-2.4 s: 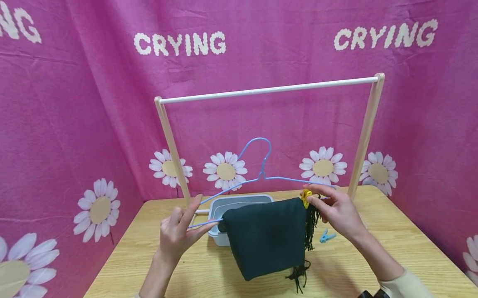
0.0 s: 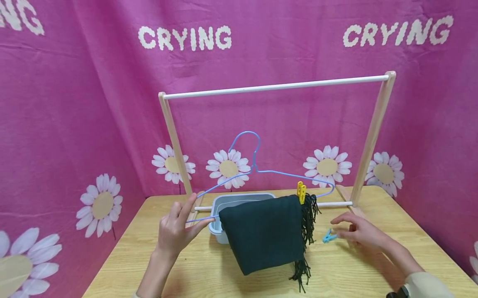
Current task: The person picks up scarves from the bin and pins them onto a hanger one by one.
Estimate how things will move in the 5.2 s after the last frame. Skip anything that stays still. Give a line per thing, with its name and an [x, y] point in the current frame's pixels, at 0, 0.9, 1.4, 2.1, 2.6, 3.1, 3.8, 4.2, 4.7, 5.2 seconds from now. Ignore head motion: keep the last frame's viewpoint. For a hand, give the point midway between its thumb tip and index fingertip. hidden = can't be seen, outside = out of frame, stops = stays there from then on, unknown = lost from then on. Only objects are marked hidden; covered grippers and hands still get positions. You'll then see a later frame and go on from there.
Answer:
blue wire hanger: [255, 173] [255, 172] [256, 171] [258, 169] [270, 165] [274, 162] [298, 157] [298, 167] [303, 167] [308, 168]
dark green fringed scarf: [267, 232] [268, 232] [268, 232] [271, 230] [280, 231] [284, 230] [305, 240] stops
yellow clothespin: [301, 193] [302, 192] [302, 191] [304, 189] [315, 187] [329, 187] [353, 186] [347, 194] stops
light blue clothespin: [329, 237] [326, 236] [329, 223] [324, 198] [303, 193] [285, 192] [278, 190] [269, 204] [265, 214] [267, 212]
left hand: [209, 207] [209, 208] [210, 207] [214, 205] [223, 201] [227, 198] [238, 195] [243, 203] [246, 205] [251, 203]
right hand: [333, 224] [329, 228] [332, 217] [332, 196] [311, 190] [292, 189] [284, 185] [272, 196] [265, 202] [263, 203]

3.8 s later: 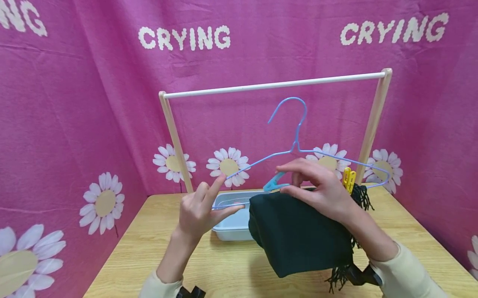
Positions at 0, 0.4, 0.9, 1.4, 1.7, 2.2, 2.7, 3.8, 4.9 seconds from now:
blue wire hanger: [296, 153] [296, 163] [301, 163] [306, 164] [294, 161] [283, 159] [273, 157] [266, 157] [295, 125]
dark green fringed scarf: [302, 234] [301, 239] [304, 241] [304, 238] [297, 234] [291, 227] [286, 224] [280, 225] [299, 193]
yellow clothespin: [349, 180] [344, 188] [347, 188] [347, 187] [339, 186] [329, 184] [323, 182] [317, 184] [343, 162]
light blue clothespin: [274, 183] [266, 197] [263, 206] [264, 206] [254, 202] [245, 199] [237, 198] [231, 197] [254, 157]
left hand: [237, 191] [242, 199] [245, 201] [250, 199] [241, 195] [232, 193] [223, 192] [220, 190] [197, 182]
right hand: [282, 181] [271, 192] [264, 198] [262, 199] [264, 192] [301, 178] [328, 171] [329, 179] [358, 160]

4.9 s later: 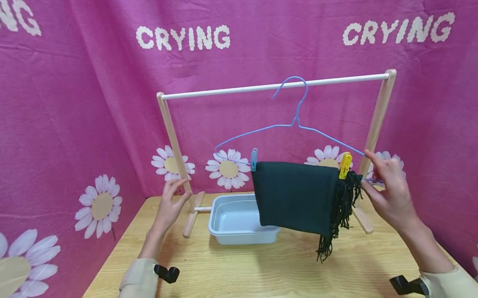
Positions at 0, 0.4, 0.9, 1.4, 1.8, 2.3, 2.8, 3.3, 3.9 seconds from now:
blue wire hanger: [296, 127] [303, 116] [300, 113] [304, 107] [305, 107] [300, 120] stops
dark green fringed scarf: [300, 197] [306, 186] [305, 180] [308, 173] [309, 170] [307, 179] [306, 181] [307, 181] [301, 180]
yellow clothespin: [345, 166] [349, 155] [347, 149] [347, 143] [345, 141] [341, 151] [339, 156] [340, 157] [333, 161]
light blue clothespin: [254, 160] [261, 148] [262, 145] [268, 138] [272, 135] [272, 147] [272, 148] [273, 147] [272, 143]
right hand: [361, 164] [367, 158] [364, 151] [364, 144] [361, 142] [354, 151] [353, 155] [354, 157] [352, 166]

